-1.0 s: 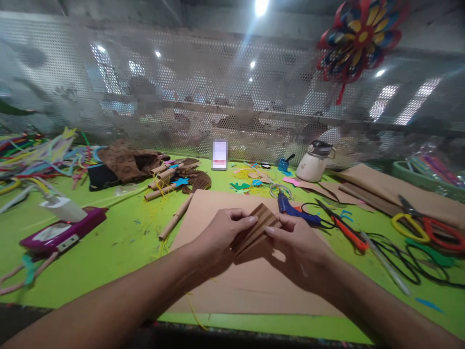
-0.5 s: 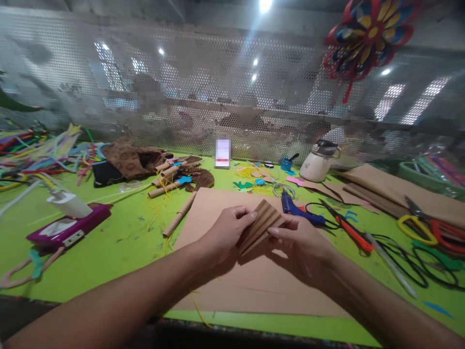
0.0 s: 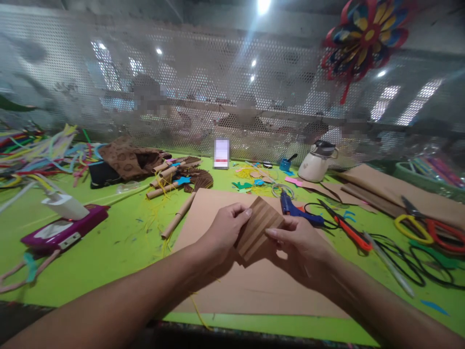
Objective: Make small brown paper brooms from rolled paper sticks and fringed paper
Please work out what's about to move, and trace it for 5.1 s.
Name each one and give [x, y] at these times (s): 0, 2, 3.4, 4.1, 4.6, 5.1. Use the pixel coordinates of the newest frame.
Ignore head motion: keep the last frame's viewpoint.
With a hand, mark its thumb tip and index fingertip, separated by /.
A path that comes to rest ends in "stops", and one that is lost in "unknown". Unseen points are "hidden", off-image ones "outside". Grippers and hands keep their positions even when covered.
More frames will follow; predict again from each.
pleated brown paper piece: [258, 230] [255, 218] [234, 195] [243, 195] stops
scissors with yellow and red handles: [423, 227] hidden [296, 229] [286, 234] stops
left hand: [256, 212]/[254, 222] [253, 210]/[249, 218] [232, 187]/[231, 193] [237, 191]/[237, 198] stops

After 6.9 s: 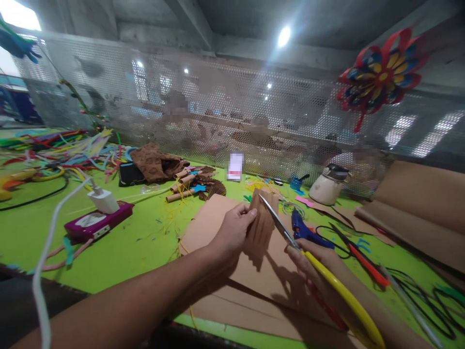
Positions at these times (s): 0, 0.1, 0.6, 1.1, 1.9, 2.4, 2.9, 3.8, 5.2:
pleated brown paper piece: [262, 219] [262, 220] [270, 230] [273, 233] [265, 236] [264, 229] [265, 230] [273, 241] [278, 236]
scissors with yellow and red handles: [305, 254] [306, 255] hidden hidden [353, 229] [437, 257] [436, 259] [432, 267] [432, 267]
left hand: [262, 211]/[258, 217] [262, 211]/[258, 217] [270, 220]/[268, 227] [274, 227]/[274, 230] [270, 224]/[267, 229] [270, 222]/[263, 230] [271, 223]/[265, 232] [272, 233]/[271, 240] [273, 239]/[274, 242]

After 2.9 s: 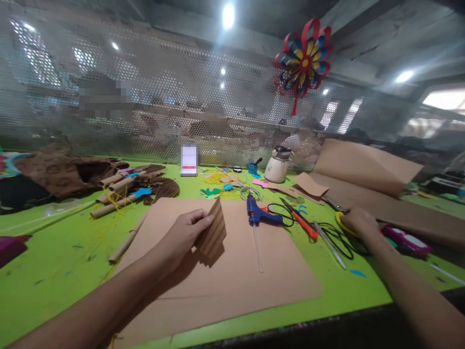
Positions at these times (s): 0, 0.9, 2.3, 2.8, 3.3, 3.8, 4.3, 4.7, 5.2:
pleated brown paper piece: [211, 228] [222, 236] [226, 229] [227, 224] [226, 223] [220, 222] [222, 220] [225, 221] [235, 216]
scissors with yellow and red handles: [344, 212] [337, 221] stops
left hand: [217, 219]/[212, 229] [220, 228]/[221, 235] [221, 234]/[225, 236] [218, 243]/[223, 244] [222, 240]/[231, 238] [222, 228]/[224, 236] [225, 236]/[232, 238] [229, 244]/[235, 226] [230, 239]/[227, 248]

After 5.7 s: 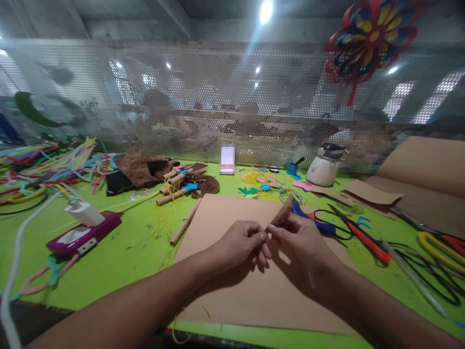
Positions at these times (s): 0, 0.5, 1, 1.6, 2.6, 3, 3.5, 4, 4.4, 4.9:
pleated brown paper piece: [281, 214] [281, 217] [277, 226] [264, 236] [281, 218] [284, 221] [271, 205] [273, 214] [264, 217] [264, 212]
left hand: [273, 233]/[269, 245] [270, 232]/[268, 244] [268, 233]/[266, 248] [264, 234]/[262, 244] [256, 236]/[258, 244] [261, 234]/[259, 242] [265, 235]/[269, 242] [265, 245]/[268, 249] [264, 248]/[266, 255] [263, 240]/[263, 248]
right hand: [267, 229]/[270, 231] [265, 230]/[266, 234] [267, 241]/[265, 246] [264, 249]/[255, 235] [263, 232]/[261, 232] [262, 234]/[259, 227] [269, 231]/[263, 233] [273, 223]/[270, 236] [266, 229]/[265, 233] [268, 228]/[265, 238]

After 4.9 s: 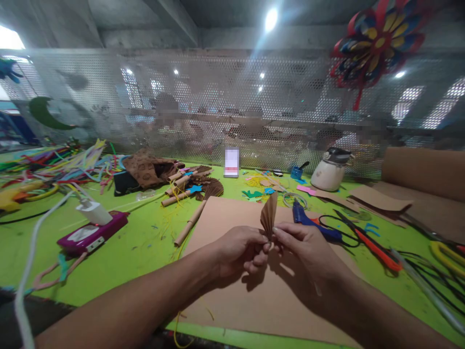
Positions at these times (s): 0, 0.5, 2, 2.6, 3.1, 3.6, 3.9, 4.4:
pleated brown paper piece: [269, 215] [271, 210] hidden hidden hidden [197, 217] stops
rolled brown paper stick: [190, 223] [190, 223] [187, 221] [192, 224] [181, 226] [187, 226] stops
left hand: [267, 244]/[268, 252] [266, 235]/[266, 244] [186, 224]/[187, 214] [189, 229]/[191, 224] [195, 201]/[192, 206] [288, 250]/[283, 257] [279, 254]/[278, 262] [279, 256]/[280, 264]
right hand: [274, 231]/[270, 242] [273, 231]/[275, 238] [198, 210]/[200, 204] [198, 213]/[203, 214] [303, 217]/[303, 225] [357, 189]/[359, 185] [325, 199]/[327, 195] [319, 199]/[320, 195]

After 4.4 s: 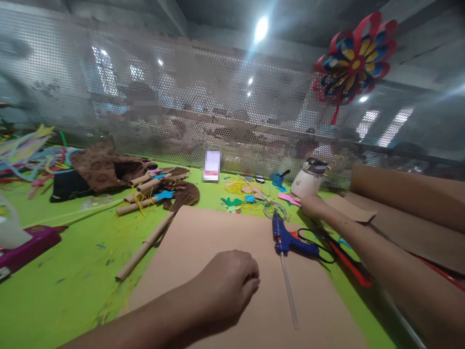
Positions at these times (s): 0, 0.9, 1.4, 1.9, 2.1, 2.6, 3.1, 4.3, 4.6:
small flat brown paper square: hidden [278, 211] [251, 239] [258, 283] [271, 304] [268, 294] [267, 286] [268, 288] [268, 291]
left hand: [256, 283]/[256, 291] [269, 260]/[271, 253] [247, 232]/[253, 237] [252, 245]/[252, 247] [266, 273]/[259, 278] [270, 269]/[259, 261] [265, 264]/[258, 257] [272, 264]/[268, 288] [271, 265]/[269, 288]
right hand: [298, 210]/[299, 206] [294, 238]/[292, 245] [283, 244]/[279, 247] [266, 270]/[269, 276] [265, 275]/[271, 280] [269, 268]/[272, 261] [274, 267]/[276, 258] [281, 260]/[278, 252] [277, 262]/[279, 260]

